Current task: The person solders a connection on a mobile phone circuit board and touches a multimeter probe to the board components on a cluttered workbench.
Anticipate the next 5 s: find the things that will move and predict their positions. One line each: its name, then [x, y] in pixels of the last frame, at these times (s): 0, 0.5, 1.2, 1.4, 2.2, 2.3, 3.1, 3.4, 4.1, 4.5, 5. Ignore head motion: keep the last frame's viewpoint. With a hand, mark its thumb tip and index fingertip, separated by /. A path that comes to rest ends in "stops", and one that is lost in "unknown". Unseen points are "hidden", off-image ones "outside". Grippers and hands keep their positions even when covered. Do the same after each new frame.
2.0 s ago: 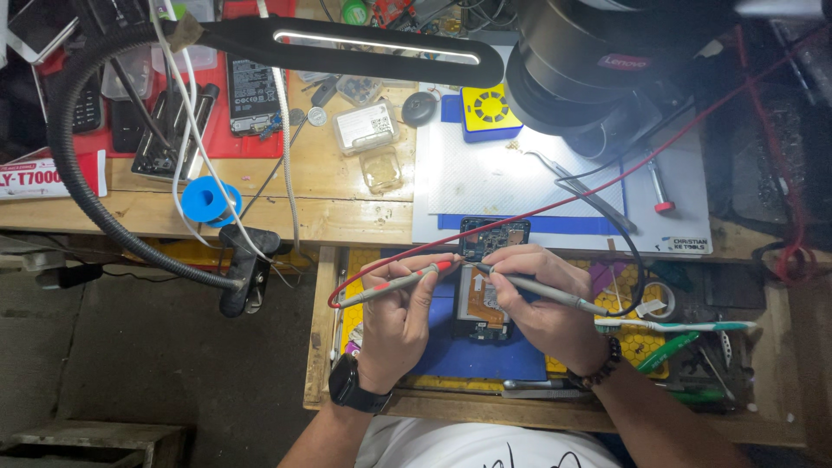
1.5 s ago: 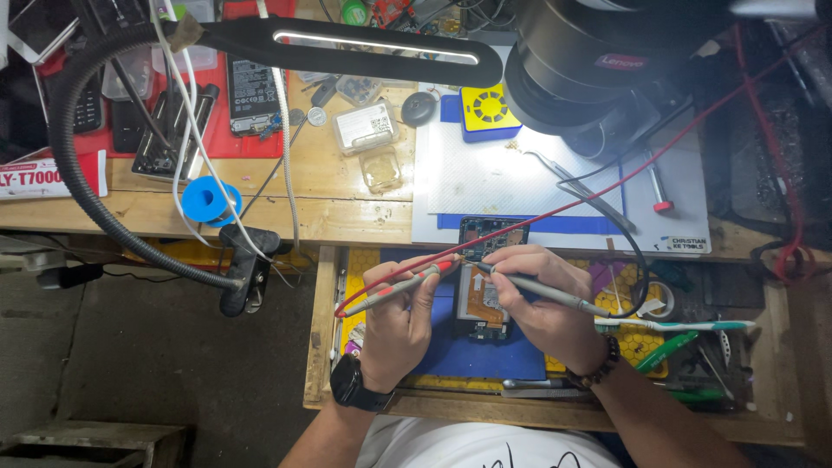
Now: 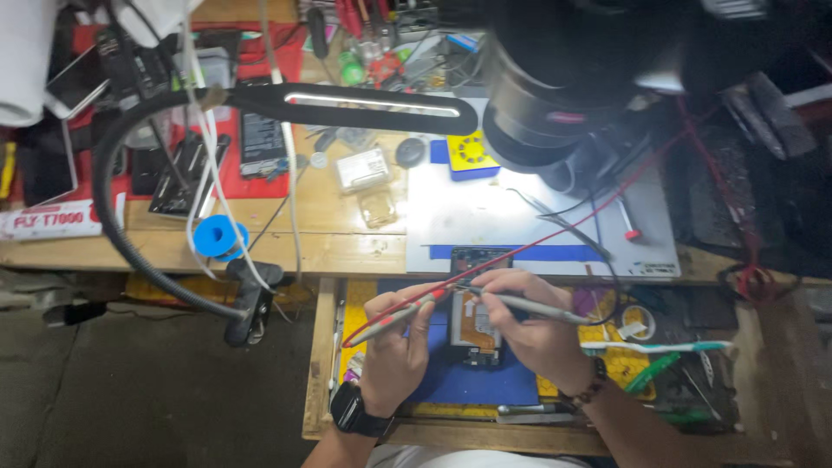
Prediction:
grey multimeter probe with red tip and red lead: [397, 317] [398, 319] [396, 322] [397, 321] [399, 322] [395, 322] [394, 320] [391, 322] [393, 321] [392, 320] [409, 392]
grey multimeter probe with black tip and black lead: [530, 306] [530, 270] [524, 279] [525, 279] [521, 278] [522, 279] [520, 279] [519, 279] [779, 448] outside outside
left hand: [428, 308]/[436, 293] [429, 308]/[413, 303] [430, 308]/[419, 298] [430, 308]/[417, 299] [429, 309]/[413, 302] [429, 306]/[411, 301] [428, 307]/[418, 300] [426, 307]/[412, 301] [430, 309]/[428, 300] [429, 312]/[434, 299] [457, 375]/[456, 370]
right hand: [487, 299]/[488, 289] [483, 284]/[480, 272] [476, 287]/[476, 275] [475, 287]/[475, 275] [477, 288]/[477, 280] [477, 284]/[476, 277] [475, 284]/[475, 277] [472, 285]/[471, 277] [720, 399]/[744, 390] outside outside

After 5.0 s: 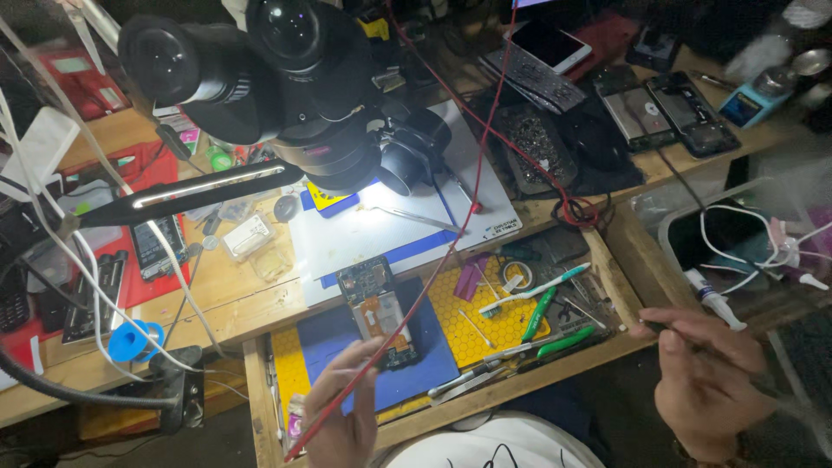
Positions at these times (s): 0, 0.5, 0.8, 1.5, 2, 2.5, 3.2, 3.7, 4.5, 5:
grey multimeter probe with red tip and red lead: [331, 403] [407, 358] [408, 348] [410, 361] [403, 383] [400, 389] [334, 380] [296, 366] [291, 335] [289, 337]
grey multimeter probe with black tip and black lead: [715, 356] [613, 394] [573, 409] [530, 409] [541, 403] [534, 402] [528, 396] [462, 354] [394, 314] [392, 316]
left hand: [373, 373]/[365, 368] [442, 356]/[424, 346] [440, 341]/[424, 334] [448, 349]/[428, 344] [442, 359]/[420, 358] [432, 364]/[413, 363] [382, 361]/[362, 357] [326, 345]/[311, 342] [308, 322]/[306, 320] [306, 323]/[305, 320]
right hand: [668, 328]/[672, 319] [566, 374]/[576, 356] [523, 377]/[535, 356] [497, 376]/[510, 361] [506, 376]/[516, 360] [497, 372]/[503, 360] [479, 370]/[481, 352] [427, 355]/[424, 335] [356, 316]/[353, 298] [354, 316]/[350, 298]

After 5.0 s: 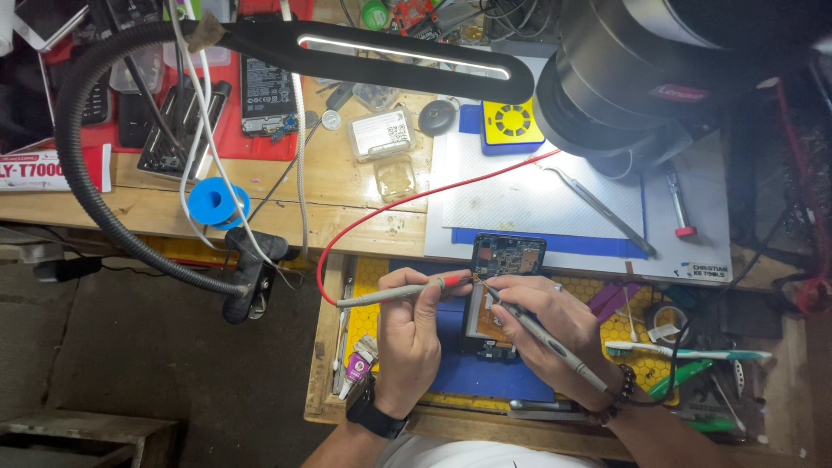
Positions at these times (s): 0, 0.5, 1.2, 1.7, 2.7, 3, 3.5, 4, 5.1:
grey multimeter probe with red tip and red lead: [406, 291] [408, 295] [411, 294] [411, 295] [407, 294] [408, 296] [411, 301] [419, 321] [431, 330]
grey multimeter probe with black tip and black lead: [551, 342] [550, 339] [565, 263] [561, 267] [562, 270] [562, 270] [561, 271] stops
left hand: [432, 286]/[429, 280] [437, 290]/[431, 281] [441, 289]/[435, 280] [441, 288]/[435, 281] [437, 288]/[432, 281] [438, 288]/[433, 281] [445, 294]/[436, 283] [451, 304]/[445, 293] [461, 309]/[453, 295]
right hand: [494, 309]/[506, 292] [495, 310]/[508, 291] [505, 270]/[507, 266] [502, 274]/[505, 265] [498, 276]/[504, 268] stops

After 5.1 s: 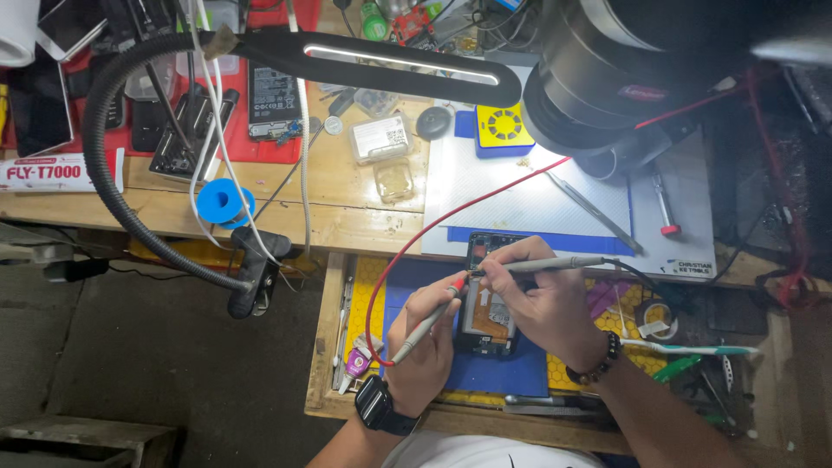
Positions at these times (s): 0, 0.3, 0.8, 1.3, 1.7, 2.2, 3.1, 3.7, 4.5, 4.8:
grey multimeter probe with red tip and red lead: [428, 322] [428, 321] [427, 321] [425, 324] [425, 326] [423, 326] [420, 320] [490, 335] [591, 343] [580, 314]
grey multimeter probe with black tip and black lead: [546, 264] [546, 264] [544, 265] [542, 264] [539, 267] [543, 263] [560, 286] [507, 366] [489, 370] [443, 341]
left hand: [457, 302]/[449, 288] [455, 303]/[447, 289] [454, 302]/[447, 288] [457, 301]/[450, 289] [455, 306]/[447, 295] [456, 303]/[450, 292] [453, 299]/[444, 286] [514, 380]/[488, 300] [496, 356]/[507, 307] [450, 314]/[457, 286]
right hand: [488, 269]/[496, 263] [487, 269]/[495, 262] [486, 271]/[494, 264] [489, 268]/[496, 264] [488, 271]/[497, 268] [497, 267]/[502, 263] [502, 286]/[511, 272] [514, 369]/[505, 339] [527, 326]/[537, 312] [526, 303]/[532, 285]

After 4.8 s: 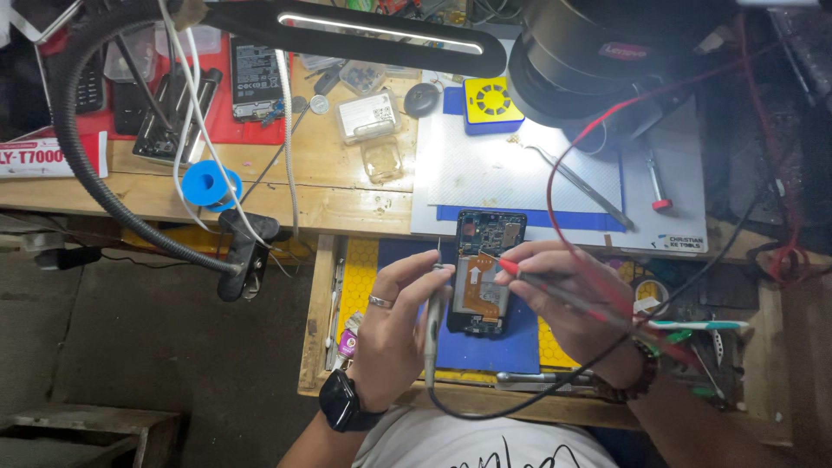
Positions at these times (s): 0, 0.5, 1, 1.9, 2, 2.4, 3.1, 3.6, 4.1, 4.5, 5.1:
grey multimeter probe with red tip and red lead: [569, 296] [543, 281] [533, 281] [533, 281] [533, 281] [535, 278] stops
grey multimeter probe with black tip and black lead: [433, 325] [406, 313] [399, 307] [399, 307] [399, 307] [403, 311] stops
left hand: [441, 299]/[445, 270] [439, 287]/[429, 272] [433, 282]/[425, 271] [434, 285]/[429, 272] [434, 284]/[429, 271] [435, 285]/[429, 273] stops
right hand: [517, 286]/[522, 268] [484, 273]/[491, 257] [477, 274]/[483, 254] [476, 274]/[481, 254] [476, 275]/[480, 255] [477, 272]/[484, 255] [478, 268]/[482, 253] stops

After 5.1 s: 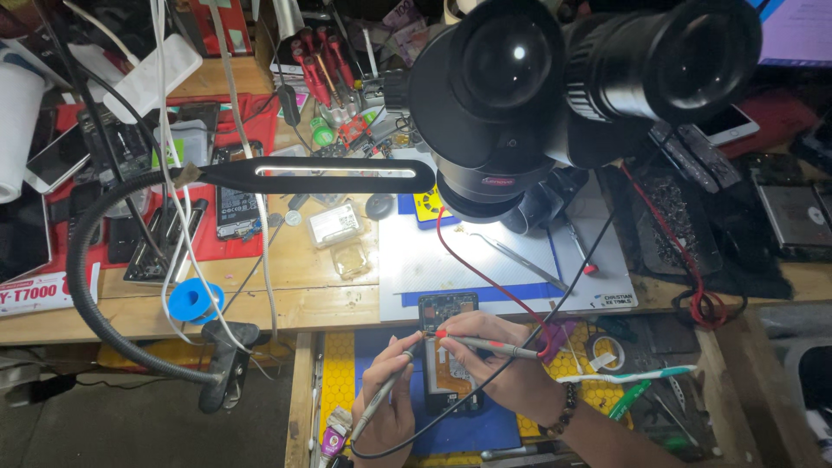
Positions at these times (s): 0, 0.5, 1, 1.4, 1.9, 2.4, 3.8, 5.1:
grey multimeter probe with red tip and red lead: [489, 344] [489, 338] [484, 332] stops
right hand: [447, 346]/[448, 333] [445, 338]/[444, 326] [441, 334]/[441, 321] stops

